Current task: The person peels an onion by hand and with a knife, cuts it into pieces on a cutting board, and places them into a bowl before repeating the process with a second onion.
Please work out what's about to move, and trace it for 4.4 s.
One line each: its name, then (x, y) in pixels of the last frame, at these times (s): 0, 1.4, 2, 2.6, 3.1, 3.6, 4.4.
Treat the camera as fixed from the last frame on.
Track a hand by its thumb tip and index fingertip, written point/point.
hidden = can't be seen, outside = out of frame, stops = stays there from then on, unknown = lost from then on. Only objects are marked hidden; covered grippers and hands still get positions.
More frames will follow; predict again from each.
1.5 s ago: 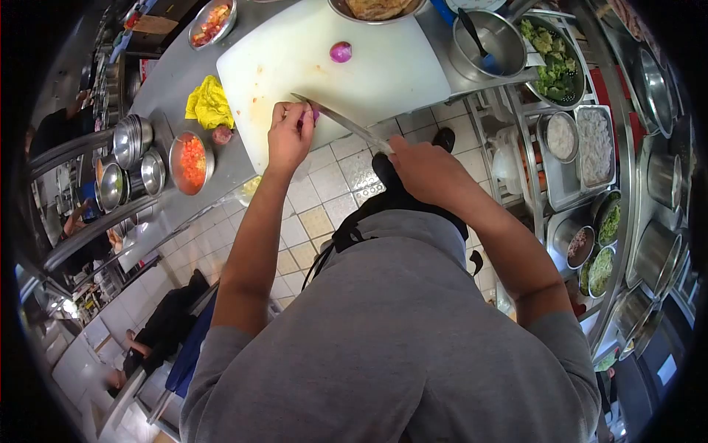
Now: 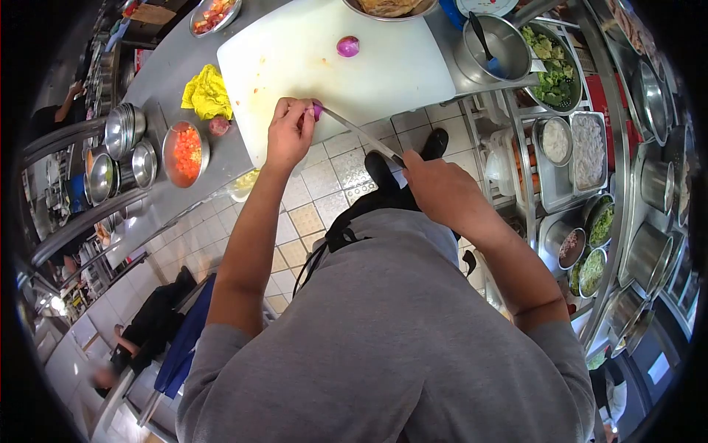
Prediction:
chef's knife with yellow handle: (376, 144) (366, 144) (372, 151) (372, 149) (369, 141) (369, 138) (363, 155)
left hand: (310, 108)/(312, 101) (310, 112)/(310, 104) (307, 115)/(305, 110) (307, 113)/(305, 109) (306, 119)/(300, 114) stops
right hand: (407, 169)/(417, 167) (399, 169)/(402, 165) (409, 178)/(414, 170) (402, 176)/(407, 170) (406, 181)/(412, 166) (406, 176)/(414, 164) (396, 190)/(405, 179)

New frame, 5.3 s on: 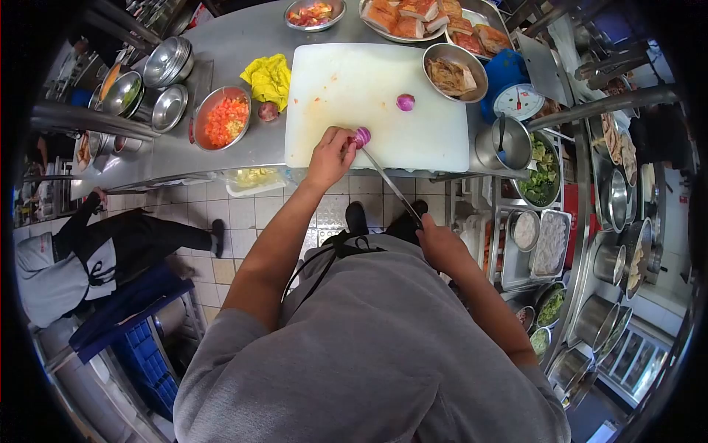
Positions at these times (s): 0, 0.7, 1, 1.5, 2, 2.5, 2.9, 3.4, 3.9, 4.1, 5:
chef's knife with yellow handle: (397, 192) (397, 189) (393, 186) (385, 178) (402, 176) (397, 187) (391, 184) (393, 171) (438, 172) (437, 174) (408, 164)
red onion half: (361, 136) (361, 136) (361, 136) (362, 134) (361, 136) (363, 133) (363, 133) (363, 133) (363, 138) (362, 136) (376, 132)
left hand: (354, 142)/(353, 134) (354, 142)/(353, 136) (353, 141)/(353, 135) (355, 140)/(355, 135) (354, 141)/(353, 135) (353, 141)/(353, 136) (352, 143)/(353, 137) (351, 141)/(352, 136) (342, 137)/(381, 128) (350, 141)/(376, 127) (379, 140)/(373, 113)
right hand: (418, 230)/(426, 224) (415, 225)/(425, 220) (412, 220)/(422, 218) (398, 202)/(406, 200) (418, 208)/(427, 206) (416, 221)/(426, 219) (408, 216)/(418, 215) (411, 200)/(420, 198) (450, 207)/(458, 205) (448, 213)/(456, 211) (417, 194)/(424, 190)

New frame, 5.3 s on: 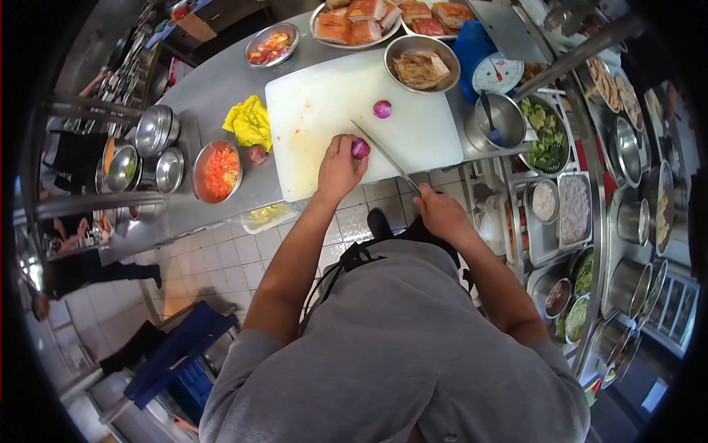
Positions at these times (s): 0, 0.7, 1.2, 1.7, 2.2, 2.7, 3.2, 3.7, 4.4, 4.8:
chef's knife with yellow handle: (403, 174) (398, 170) (405, 173) (388, 165) (401, 169) (396, 175) (394, 166) (395, 176) (404, 180) (399, 181)
right hand: (417, 197)/(423, 191) (416, 196)/(423, 188) (427, 199)/(433, 193) (407, 192)/(413, 189) (422, 199)/(429, 194) (413, 199)/(420, 195) (412, 194)/(421, 189) (412, 201)/(422, 200) (425, 208)/(434, 201) (421, 212)/(429, 206)

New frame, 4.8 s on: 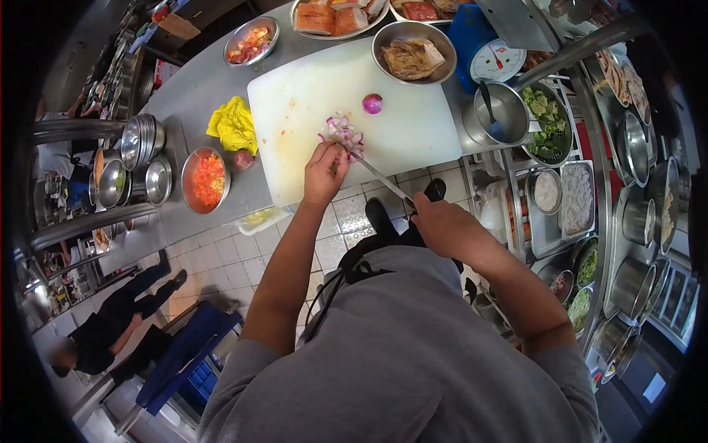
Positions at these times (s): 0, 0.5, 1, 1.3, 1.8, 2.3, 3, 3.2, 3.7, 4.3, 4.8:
chef's knife with yellow handle: (392, 185) (383, 182) (386, 177) (410, 179) (416, 185) (362, 198) (307, 155) (368, 145) (410, 135) (236, 193) (258, 201)
red onion half: (343, 135) (349, 134) (349, 131) (354, 127) (355, 133) (345, 134) (207, 179) stops
left hand: (345, 151)/(343, 146) (342, 149)/(340, 148) (353, 170)/(362, 152) (356, 152)/(372, 134) (359, 130)/(348, 112) (333, 126)/(329, 111) (122, 186)/(124, 174) (177, 171)/(164, 161) (337, 125)/(332, 108) (215, 185)/(197, 169) (198, 187)/(182, 189)
right hand: (417, 218)/(426, 211) (401, 206)/(409, 197) (410, 201)/(420, 188) (436, 205)/(446, 186) (436, 209)/(429, 203) (365, 215)/(363, 203) (331, 181)/(330, 164) (388, 168)/(376, 154) (426, 153)/(415, 146) (240, 197)/(242, 182) (275, 197)/(275, 187)

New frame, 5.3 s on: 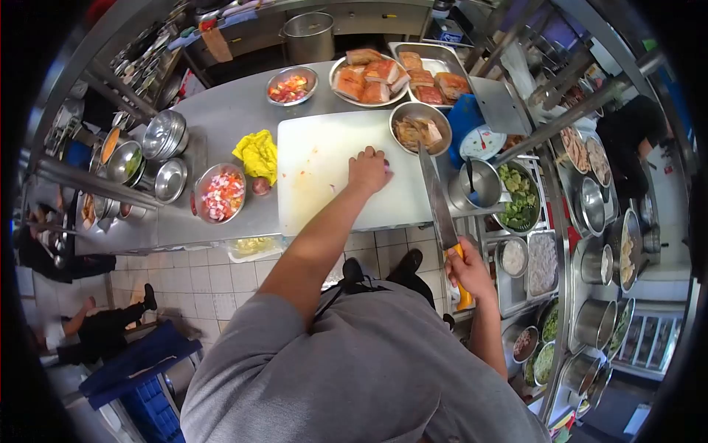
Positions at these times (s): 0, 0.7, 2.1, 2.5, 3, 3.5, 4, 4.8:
chef's knife with yellow handle: (442, 217) (414, 227) (429, 235) (419, 229) (407, 234) (403, 236) (410, 249) (412, 246)
red onion half: (385, 168) (373, 201) stops
scrap of red onion peel: hidden hidden (335, 173) (286, 159) (285, 208) stops
left hand: (389, 171)/(380, 156) (375, 199)/(374, 195) (344, 173)/(339, 175) (276, 153)/(274, 156) (372, 201)/(374, 195) stops
right hand: (448, 246)/(446, 242) (428, 250)/(433, 249) (438, 259)/(442, 259) (431, 253)/(436, 252) (422, 259)/(425, 254) (414, 258)/(419, 257) (423, 277)/(429, 276) (424, 266)/(430, 267)

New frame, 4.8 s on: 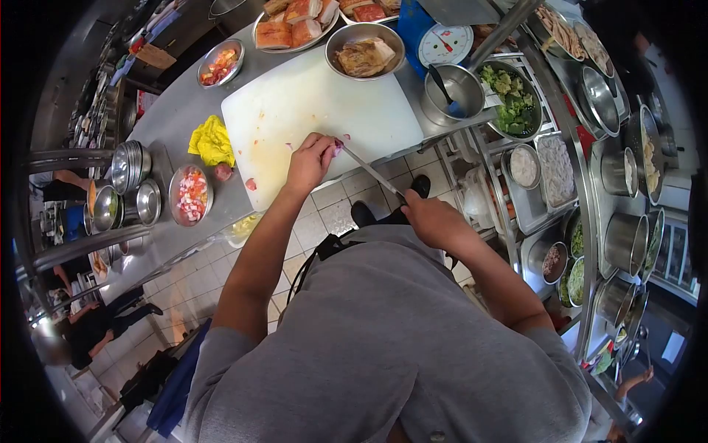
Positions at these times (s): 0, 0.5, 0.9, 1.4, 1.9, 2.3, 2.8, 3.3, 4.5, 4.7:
chef's knife with yellow handle: (386, 184) (405, 196) (385, 186) (384, 191) (401, 184) (380, 187) stops
left hand: (332, 145)/(332, 139) (331, 146)/(332, 138) (330, 146)/(330, 141) (330, 150)/(336, 141) (337, 151)/(326, 139) (330, 153)/(328, 147) (331, 154)/(331, 146) (327, 155)/(326, 147) stops
right hand: (405, 204)/(415, 203) (429, 222)/(438, 218) (407, 208)/(417, 205) (402, 215)/(410, 211) (427, 216)/(438, 210) (406, 215)/(416, 209) (403, 215)/(413, 207) (403, 217)/(414, 210) (399, 214)/(409, 206) (396, 212)/(406, 204)

